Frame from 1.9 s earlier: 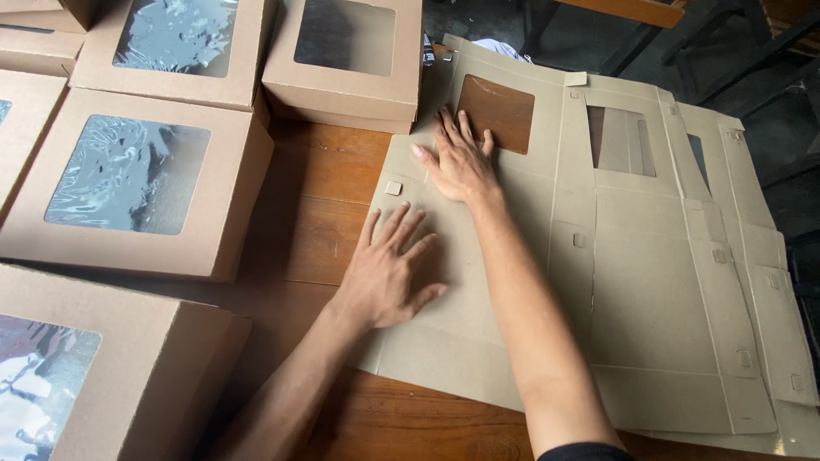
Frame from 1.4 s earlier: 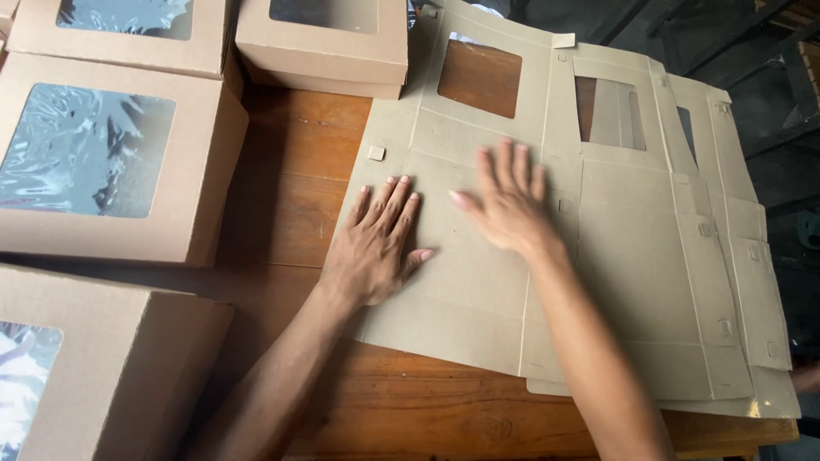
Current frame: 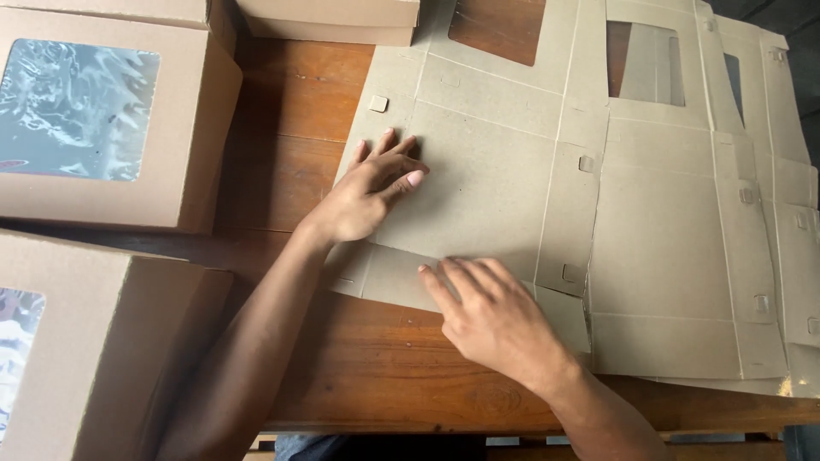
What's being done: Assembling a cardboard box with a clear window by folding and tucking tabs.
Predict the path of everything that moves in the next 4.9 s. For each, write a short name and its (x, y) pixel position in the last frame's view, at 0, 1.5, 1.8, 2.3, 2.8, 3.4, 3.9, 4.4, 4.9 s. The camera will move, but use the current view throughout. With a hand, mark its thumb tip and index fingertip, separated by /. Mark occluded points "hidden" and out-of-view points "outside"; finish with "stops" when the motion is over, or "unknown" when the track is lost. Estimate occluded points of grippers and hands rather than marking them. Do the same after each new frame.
left hand: (420, 177)/(430, 178) (467, 250)/(450, 182) (473, 268)/(450, 184) (464, 261)/(448, 184) (464, 268)/(449, 184) (453, 266)/(447, 187) (411, 265)/(400, 161) (381, 261)/(370, 154) (408, 265)/(408, 172)
right hand: (444, 303)/(425, 266) (482, 200)/(509, 170) (502, 204)/(534, 169) (466, 218)/(486, 176) (514, 231)/(548, 191) (462, 272)/(490, 189) stops

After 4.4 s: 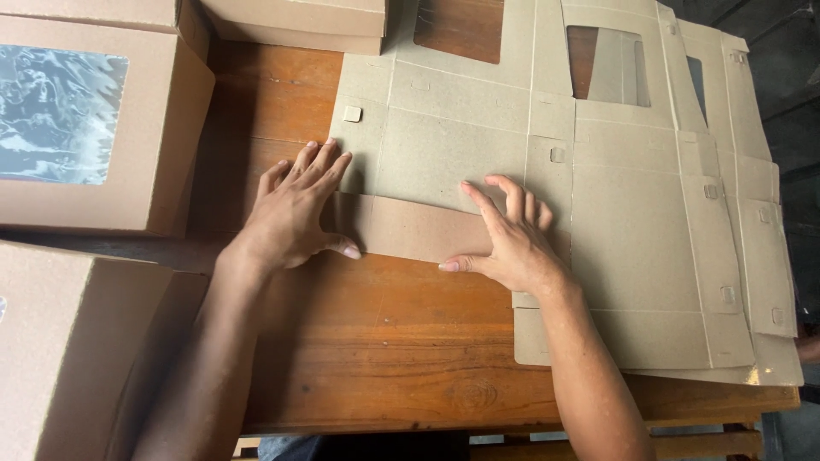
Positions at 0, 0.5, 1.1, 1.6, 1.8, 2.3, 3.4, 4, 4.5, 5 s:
left hand: (361, 260)/(349, 155) (388, 262)/(386, 171) (417, 260)/(409, 180) (416, 259)/(408, 180) (416, 259)/(408, 181) (429, 243)/(400, 227) (354, 196)/(334, 180) (361, 188)/(364, 170) (373, 201)/(378, 185) (366, 203)/(357, 178)
right hand: (442, 270)/(466, 187) (442, 273)/(465, 187) (429, 265)/(462, 184) (474, 271)/(520, 179) (501, 281)/(542, 184) (543, 287)/(550, 269) (555, 237)/(574, 210) (562, 235)/(597, 205) (579, 228)/(600, 189) (587, 268)/(549, 220)

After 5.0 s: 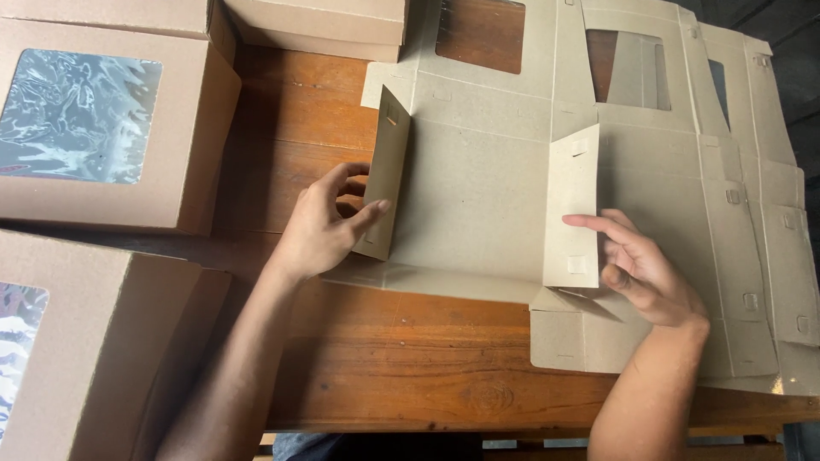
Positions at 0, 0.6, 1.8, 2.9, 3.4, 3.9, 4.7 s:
flat die-cut cardboard box blank with clear window: (480, 133) (462, 136) (454, 135) (440, 122) (432, 117) stops
left hand: (386, 203)/(377, 179) (327, 190)/(326, 156) (436, 289)/(410, 248) (446, 244)/(421, 213) (468, 253)/(448, 266) (449, 249)/(451, 251) (463, 243)/(455, 253)
right hand: (607, 271)/(567, 223) (556, 345)/(553, 239) (551, 313)/(534, 274) (529, 274)/(529, 284) (503, 304)/(507, 265) (496, 271)/(494, 231) (483, 254)/(483, 227)

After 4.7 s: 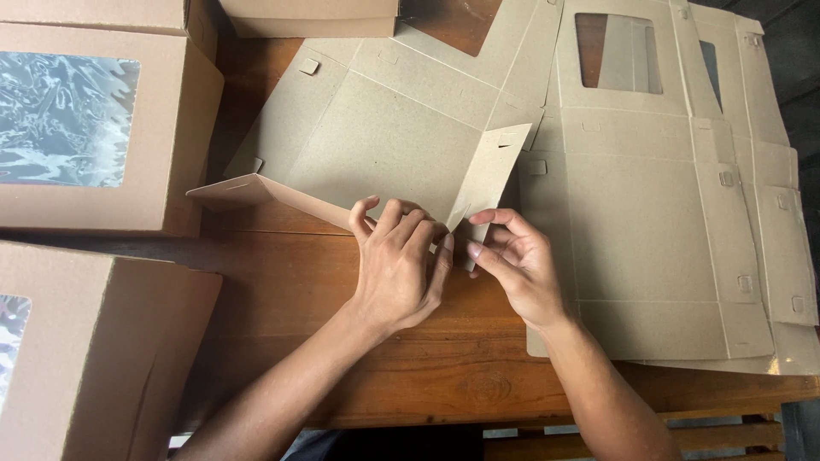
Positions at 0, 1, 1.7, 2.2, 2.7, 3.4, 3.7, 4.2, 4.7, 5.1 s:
left hand: (449, 236)/(442, 246) (443, 229)/(436, 240) (445, 262)/(453, 240) (446, 262)/(453, 240) (446, 260)/(454, 239) (463, 272)/(460, 245) (457, 252)/(456, 240) (440, 243)/(447, 254) (450, 236)/(453, 241) (459, 239)/(459, 246)
right hand: (471, 247)/(470, 219) (465, 249)/(466, 220) (469, 244)/(479, 212) (480, 241)/(485, 203) (478, 244)/(484, 202) (478, 244)/(481, 196) (490, 253)/(492, 192) (472, 248)/(457, 211) (468, 257)/(453, 218) (446, 276)/(454, 228)

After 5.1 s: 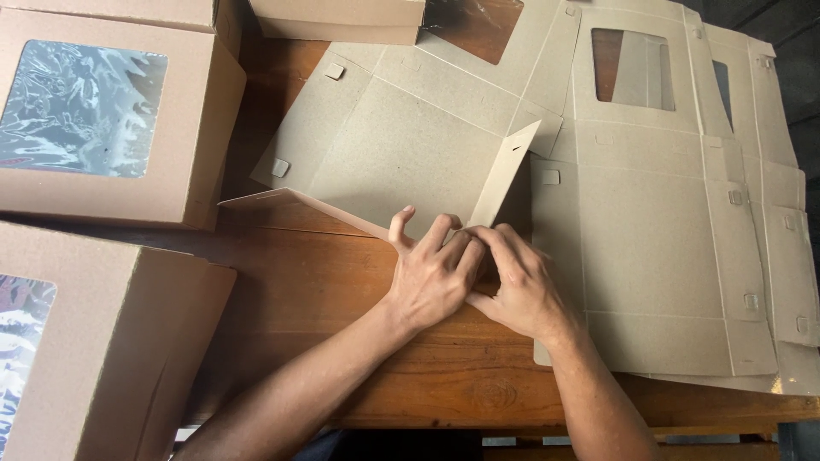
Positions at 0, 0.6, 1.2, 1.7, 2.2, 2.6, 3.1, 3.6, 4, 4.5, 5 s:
flat die-cut cardboard box blank with clear window: (437, 111) (468, 108) (496, 105) (496, 107) (497, 107) (495, 103) (512, 124) stops
left hand: (473, 244)/(472, 251) (322, 162)/(325, 169) (377, 188)/(359, 183) (420, 219)/(410, 184) (394, 196)/(388, 176) (416, 217)/(406, 183) (432, 218)/(420, 181) (457, 241)/(455, 200) (442, 237)/(440, 210) (442, 237)/(441, 215) (441, 230)/(436, 218)
right hand: (457, 281)/(467, 233) (537, 258)/(555, 223) (592, 253)/(622, 179) (425, 258)/(443, 237) (451, 221)/(459, 212) (463, 212)/(464, 205) (480, 228)/(476, 221) (463, 238)/(458, 231) (481, 243)/(477, 217) (482, 243)/(474, 214) (476, 242)/(471, 213)

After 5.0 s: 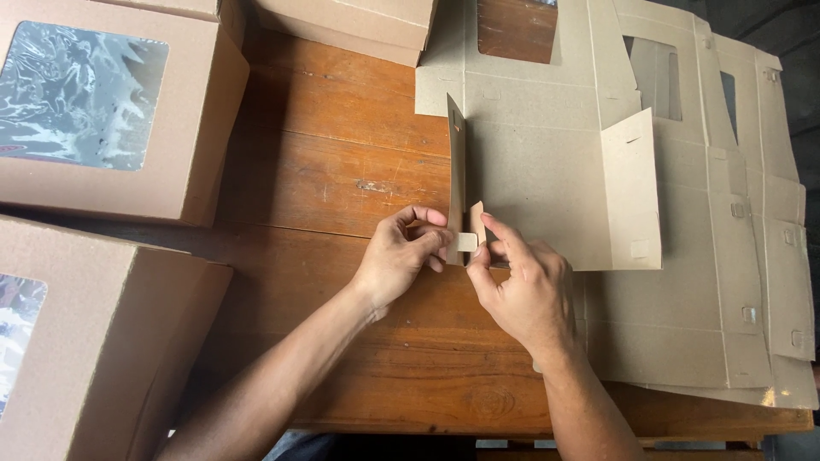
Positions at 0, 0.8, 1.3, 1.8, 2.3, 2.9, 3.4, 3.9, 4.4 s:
left hand: (449, 236)/(444, 223) (465, 245)/(451, 224) (468, 244)/(451, 225) (463, 241)/(443, 225) (460, 237)/(439, 221) (462, 239)/(440, 224) (457, 236)/(441, 226) stops
right hand: (485, 249)/(482, 220) (482, 251)/(477, 220) (483, 253)/(479, 221) (474, 252)/(469, 218) (464, 261)/(464, 225) (461, 252)/(460, 231) (466, 252)/(468, 235) (468, 251)/(477, 227) (464, 252)/(470, 228)

